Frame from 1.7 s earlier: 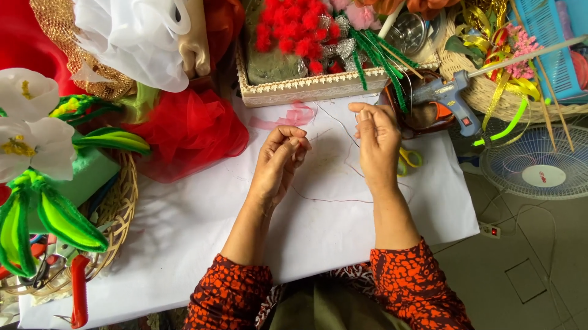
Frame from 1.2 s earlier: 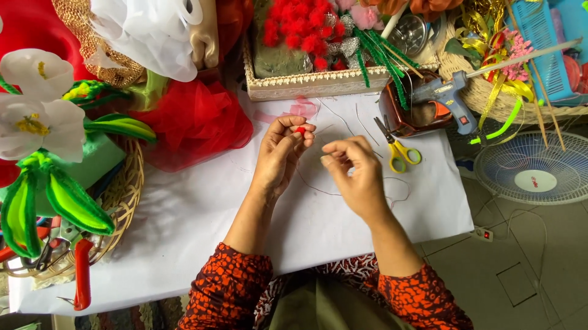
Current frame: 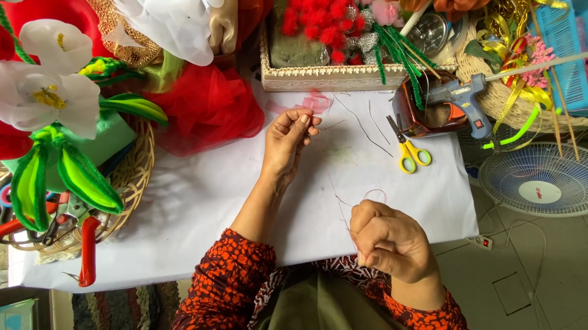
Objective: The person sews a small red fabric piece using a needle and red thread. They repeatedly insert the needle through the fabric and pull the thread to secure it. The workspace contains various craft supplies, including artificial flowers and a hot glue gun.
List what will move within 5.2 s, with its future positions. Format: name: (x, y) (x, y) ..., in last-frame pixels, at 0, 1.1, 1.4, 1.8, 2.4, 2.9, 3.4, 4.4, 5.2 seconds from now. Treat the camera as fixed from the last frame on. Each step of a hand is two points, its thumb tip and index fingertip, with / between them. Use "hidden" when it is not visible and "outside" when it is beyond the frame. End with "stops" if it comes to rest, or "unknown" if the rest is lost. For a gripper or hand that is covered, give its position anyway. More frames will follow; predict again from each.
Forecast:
sewing needle: hidden (326, 144) (337, 177) hidden hidden hidden hidden hidden hidden
red thread: (342, 204) (324, 211) (327, 213) (342, 228) (334, 233) (347, 222) (379, 219) (391, 239) (431, 260)
left hand: (307, 117)/(309, 115) (309, 118)/(310, 113) (307, 117)/(309, 114) (305, 118)/(305, 118) (313, 122)/(314, 121) (311, 123)/(312, 116) (304, 118)/(305, 111) (306, 123)/(306, 117) (301, 116)/(295, 111)
right hand: (367, 256)/(365, 260) (319, 159)/(320, 164) (330, 197)/(331, 203) (360, 245)/(354, 247) (351, 236)/(351, 236) (376, 241)/(371, 243) (412, 303)/(408, 303) (515, 282)/(505, 277) (525, 307)/(527, 307)

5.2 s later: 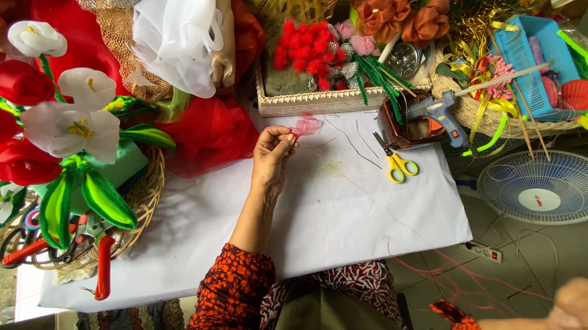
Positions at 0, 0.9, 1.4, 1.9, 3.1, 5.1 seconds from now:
small red fabric piece: (294, 138) (304, 140) (302, 142) (302, 142) (307, 140) (293, 147)
red thread: (432, 270) (342, 216) (343, 226) (342, 227) (339, 233) hidden
left hand: (293, 136)/(287, 133) (300, 141)/(298, 135) (302, 143)/(299, 135) (305, 142)/(301, 135) (306, 143)/(304, 143) (292, 149)/(287, 145)
right hand: (528, 311)/(530, 311) (322, 149)/(315, 147) (317, 148)/(308, 144) (319, 147)/(308, 143) (311, 147)/(310, 144) unknown

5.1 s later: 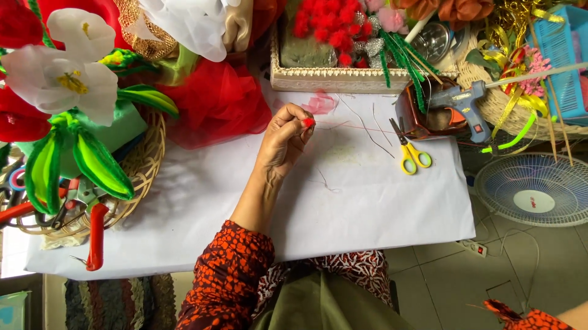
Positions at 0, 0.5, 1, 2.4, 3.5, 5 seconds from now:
red thread: hidden hidden (376, 181) (418, 191) (351, 194) hidden

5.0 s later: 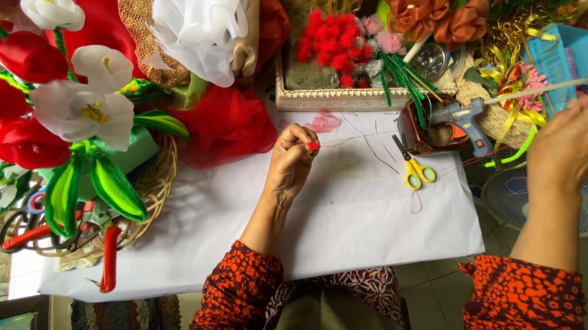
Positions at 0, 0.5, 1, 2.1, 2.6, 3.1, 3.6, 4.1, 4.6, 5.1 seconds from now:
small red fabric piece: (313, 146) (315, 143) (319, 149) (323, 149) (325, 152) stops
red thread: hidden hidden (388, 230) (431, 246) (430, 247) (369, 224) (368, 222) (365, 211) (364, 213) (425, 241)
left hand: (312, 148)/(305, 146) (315, 144)/(308, 135) (321, 148)/(313, 139) (324, 150)/(316, 142) (328, 153)/(319, 143) (327, 152)/(319, 144) (329, 154)/(323, 146) (330, 155)/(328, 147) stops

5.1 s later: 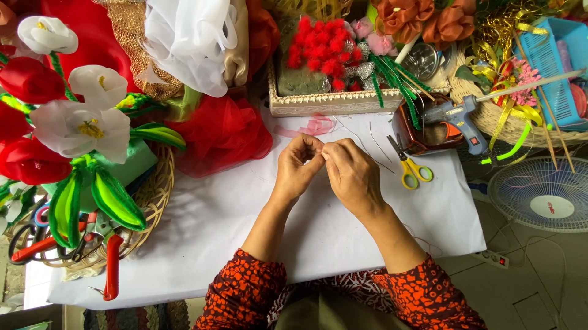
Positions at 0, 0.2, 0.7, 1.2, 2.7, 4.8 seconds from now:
small red fabric piece: (322, 153) (325, 151) (304, 142) (311, 148) (297, 137) (279, 130)
red thread: (421, 240) (424, 243) (335, 185) (446, 295) (336, 203) hidden
left hand: (327, 155)/(323, 148) (324, 156)/(318, 140) (304, 143)/(293, 128) (309, 147)/(297, 131) (296, 139)/(289, 132) (278, 130)/(267, 125)
right hand: (327, 150)/(323, 151) (327, 152)/(323, 152) (360, 222)/(356, 231) (440, 283)/(429, 291) (378, 208)/(387, 212) unknown

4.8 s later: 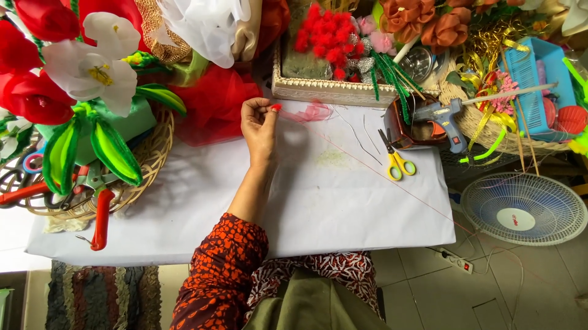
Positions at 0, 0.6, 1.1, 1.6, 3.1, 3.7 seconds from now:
small red fabric piece: (277, 107) (279, 109) (294, 114) (293, 114) (309, 117) (314, 121)
red thread: hidden hidden (356, 207) (360, 179) (357, 170) (323, 172)
left hand: (276, 108)/(266, 102) (281, 109)/(270, 103) (294, 114)/(291, 106) (296, 116)/(293, 109) (305, 119)/(306, 118) (311, 124)/(310, 120)

